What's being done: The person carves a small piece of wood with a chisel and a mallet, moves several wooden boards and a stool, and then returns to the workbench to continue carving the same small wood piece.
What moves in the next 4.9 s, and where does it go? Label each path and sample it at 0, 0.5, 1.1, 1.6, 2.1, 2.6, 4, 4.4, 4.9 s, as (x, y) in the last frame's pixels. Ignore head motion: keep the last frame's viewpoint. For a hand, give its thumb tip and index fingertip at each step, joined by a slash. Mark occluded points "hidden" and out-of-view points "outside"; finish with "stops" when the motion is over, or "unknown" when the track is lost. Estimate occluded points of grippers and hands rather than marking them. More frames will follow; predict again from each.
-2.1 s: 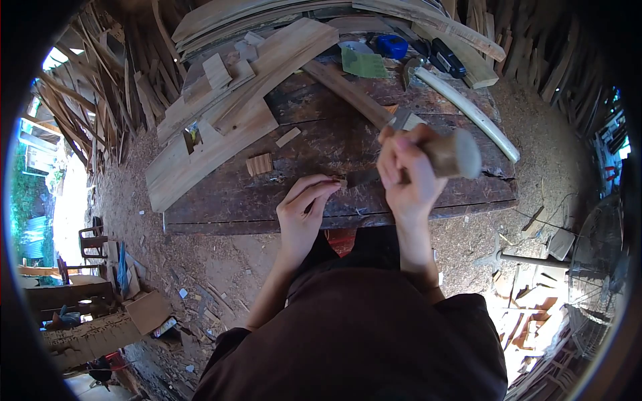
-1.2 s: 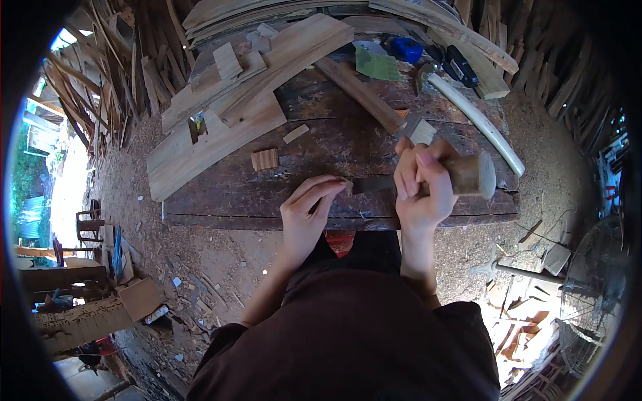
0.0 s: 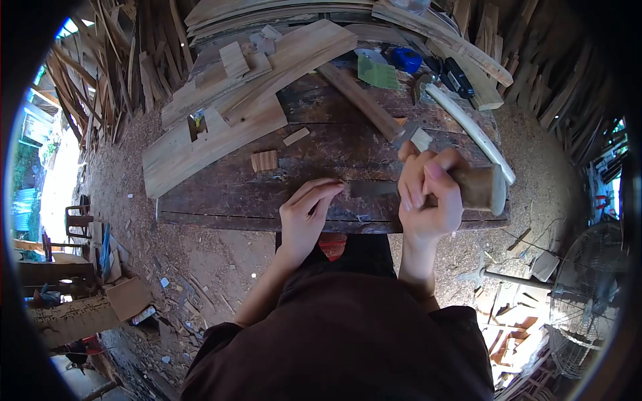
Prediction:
wooden-handled chisel: (439, 188) (443, 183) (434, 179) (420, 180) (438, 195) (432, 192) (437, 198) (425, 187) (434, 204)
right hand: (437, 166)/(439, 190) (433, 159)/(434, 183) (414, 157)/(421, 176) (400, 162)/(406, 184) (410, 166)/(418, 191) (408, 167)/(414, 187) (425, 171)/(426, 190) (412, 161)/(413, 182) (421, 166)/(421, 189)

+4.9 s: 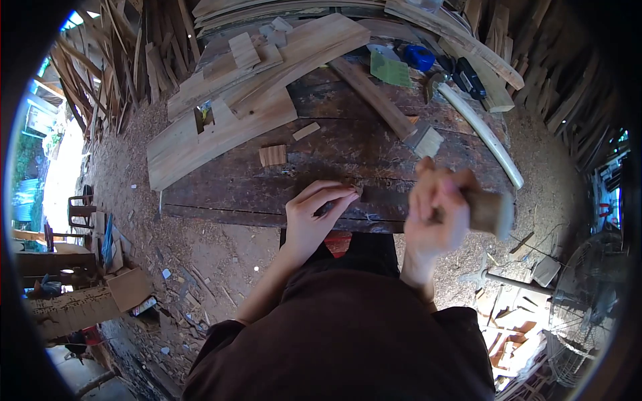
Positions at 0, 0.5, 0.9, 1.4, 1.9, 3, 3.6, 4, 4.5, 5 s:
wooden-handled chisel: (449, 209) (448, 205) (460, 223) (428, 197) (447, 273) (389, 278) (400, 266) (383, 269) (374, 279) (366, 283)
small carved wood piece: (357, 190) (358, 189) (357, 188) (366, 166) (356, 191) (352, 206) (348, 204) stops
left hand: (350, 198)/(349, 190) (351, 197)/(350, 189) (353, 197)/(350, 189) (371, 169)/(366, 159) (355, 204)/(354, 193) (341, 220)/(344, 207) (337, 217)/(341, 206) (341, 211)/(340, 202) stops
right hand: (438, 169)/(436, 192) (440, 171)/(438, 192) (437, 190)/(439, 205) (391, 200)/(410, 205) (421, 289)/(435, 282) (365, 317)/(381, 300) (375, 293)/(393, 285) (356, 291)/(377, 286) (348, 319)/(361, 300) (333, 316)/(361, 300)

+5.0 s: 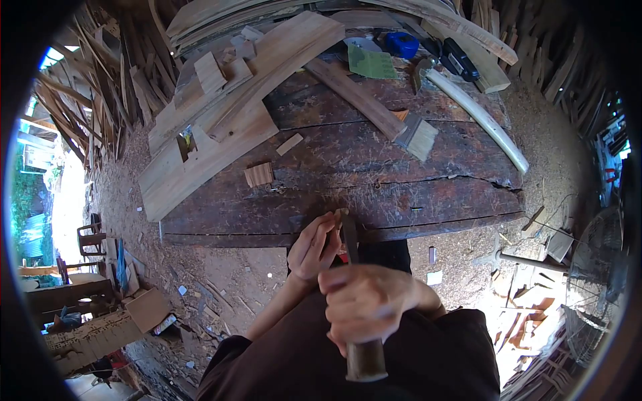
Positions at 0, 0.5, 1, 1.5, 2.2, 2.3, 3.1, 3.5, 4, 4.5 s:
wooden-handled chisel: (359, 306) (454, 249) (455, 254) (426, 253) (371, 255) (375, 254) (375, 249) (363, 261) (365, 255) (381, 244)
small carved wood piece: (341, 215) (317, 205) (330, 185) stops
left hand: (330, 225)/(330, 219) (309, 213)/(298, 189) (320, 189)/(312, 176) unknown
right hand: (328, 341)/(355, 323) (450, 269)/(453, 258) (457, 271)/(454, 259) (379, 267)/(408, 261) (349, 282)/(345, 257) (346, 281)/(352, 260) (356, 279)/(354, 254) (332, 277)/(353, 265) (361, 290)/(343, 259) (348, 279)/(358, 252)

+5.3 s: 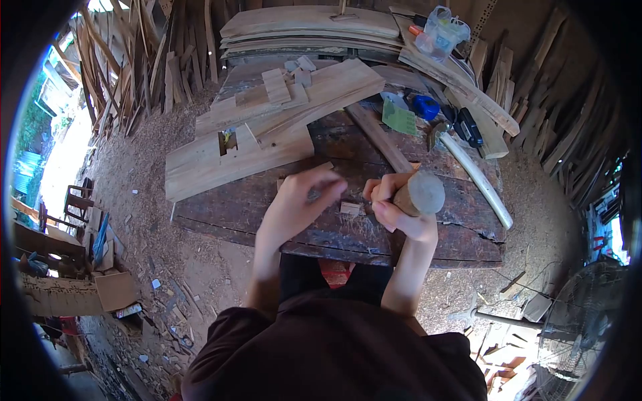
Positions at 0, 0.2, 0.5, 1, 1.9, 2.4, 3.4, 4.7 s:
wooden-handled chisel: (406, 198) (415, 199) (420, 249) (421, 245) (442, 235) (450, 237) (445, 216) (415, 206)
small carved wood piece: (350, 209) (352, 208) (358, 227) (354, 224) (373, 223) (375, 221) (374, 219) (369, 219)
left hand: (349, 203)/(347, 200) (352, 215)/(351, 198) (353, 235)/(353, 217) (349, 229)/(352, 215) (377, 233)/(377, 204) (373, 232)/(372, 215) (371, 228)/(373, 218) (398, 231)/(404, 216)
right hand: (380, 202)/(396, 209) (386, 208)/(402, 209) (398, 260)/(411, 253) (437, 252)/(433, 249) (442, 221)/(443, 234) (442, 223)/(443, 237) (415, 202)/(424, 216) (363, 143)/(385, 132)

